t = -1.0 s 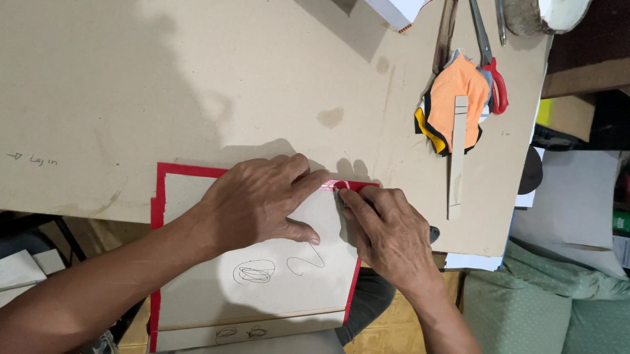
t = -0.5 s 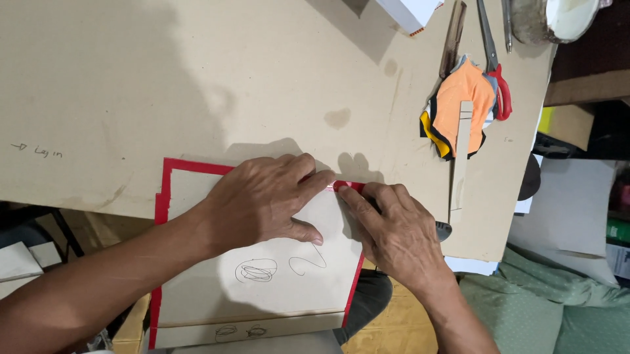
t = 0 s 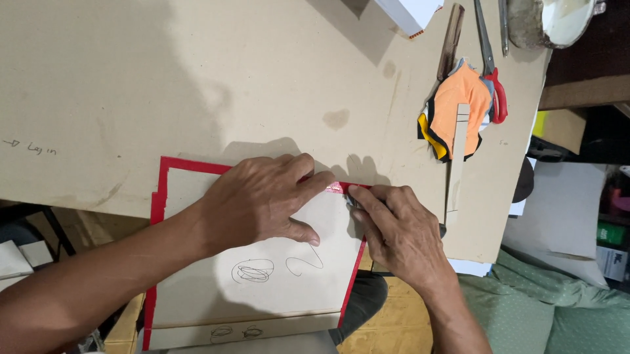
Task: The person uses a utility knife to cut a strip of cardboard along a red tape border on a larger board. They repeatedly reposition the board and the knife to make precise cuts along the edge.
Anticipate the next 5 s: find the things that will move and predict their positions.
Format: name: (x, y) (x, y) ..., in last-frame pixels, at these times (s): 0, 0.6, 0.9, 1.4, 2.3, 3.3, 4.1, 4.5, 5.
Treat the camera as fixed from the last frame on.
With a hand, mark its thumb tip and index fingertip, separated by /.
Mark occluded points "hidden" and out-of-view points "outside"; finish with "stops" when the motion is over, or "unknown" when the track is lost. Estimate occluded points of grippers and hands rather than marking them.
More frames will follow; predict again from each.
cardboard cover with red tape border: (254, 251) (216, 200) (216, 200) (218, 200) (219, 200) (219, 200) (217, 201) (213, 204) (211, 204)
black utility knife: (394, 215) (389, 215) (387, 213) (387, 212) (391, 211) (387, 211) (386, 216) (383, 212) (381, 212)
left hand: (316, 242)/(320, 182) (305, 232)/(329, 189) (306, 231)/(330, 189) (306, 232)/(330, 190) (306, 232)/(331, 192) (306, 232)/(331, 191) (307, 233)/(328, 191) (303, 235)/(326, 192) (301, 234)/(328, 189)
right hand: (360, 211)/(354, 189) (353, 221)/(348, 203) (351, 219)/(345, 202) (350, 219)/(343, 202) (351, 217)/(342, 202) (350, 218)/(342, 203) (351, 219)/(335, 201) (350, 216)/(334, 202) (362, 217)/(346, 200)

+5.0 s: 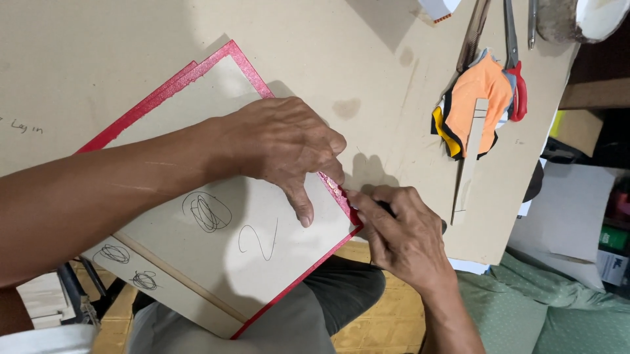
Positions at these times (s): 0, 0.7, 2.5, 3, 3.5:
cardboard cover with red tape border: (212, 195) (275, 173) (273, 170) (267, 190) (288, 222)
black utility knife: (394, 212) (428, 286) (483, 209) stops
left hand: (305, 228)/(335, 182) (385, 229)/(404, 194) unknown
right hand: (369, 214)/(354, 195) (418, 244)/(407, 206) (383, 163)/(402, 136) (351, 153)/(377, 101) unknown

